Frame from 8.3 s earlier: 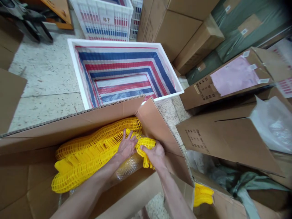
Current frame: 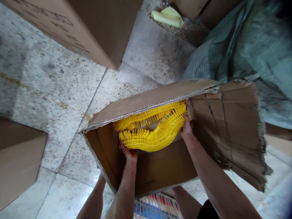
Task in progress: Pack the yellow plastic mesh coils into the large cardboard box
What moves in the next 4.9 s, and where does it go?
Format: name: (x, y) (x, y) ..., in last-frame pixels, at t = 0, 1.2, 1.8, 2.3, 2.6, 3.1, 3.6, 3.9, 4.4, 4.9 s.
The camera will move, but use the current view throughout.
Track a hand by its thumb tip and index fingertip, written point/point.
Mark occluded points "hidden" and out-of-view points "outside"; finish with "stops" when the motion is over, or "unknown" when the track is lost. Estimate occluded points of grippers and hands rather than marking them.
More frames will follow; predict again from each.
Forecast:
long yellow plastic mesh coil: (155, 139) (181, 195) hidden hidden hidden hidden hidden hidden outside hidden
left hand: (121, 141)/(128, 137) (105, 173)/(121, 166) unknown
right hand: (183, 114)/(185, 113) outside/(264, 139) unknown

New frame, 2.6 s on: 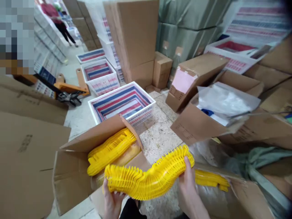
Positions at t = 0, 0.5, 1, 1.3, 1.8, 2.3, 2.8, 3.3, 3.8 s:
long yellow plastic mesh coil: (150, 182) (100, 169) (110, 164) (113, 163) (116, 165) (109, 161) (114, 166) (113, 163) (113, 163)
left hand: (109, 179)/(115, 177) (66, 181)/(74, 175) (81, 180)/(88, 178) (84, 183)/(89, 182) (89, 181)/(94, 186) (101, 172)/(96, 168) (107, 173)/(104, 170) (116, 158)/(113, 153) (117, 157)/(114, 151)

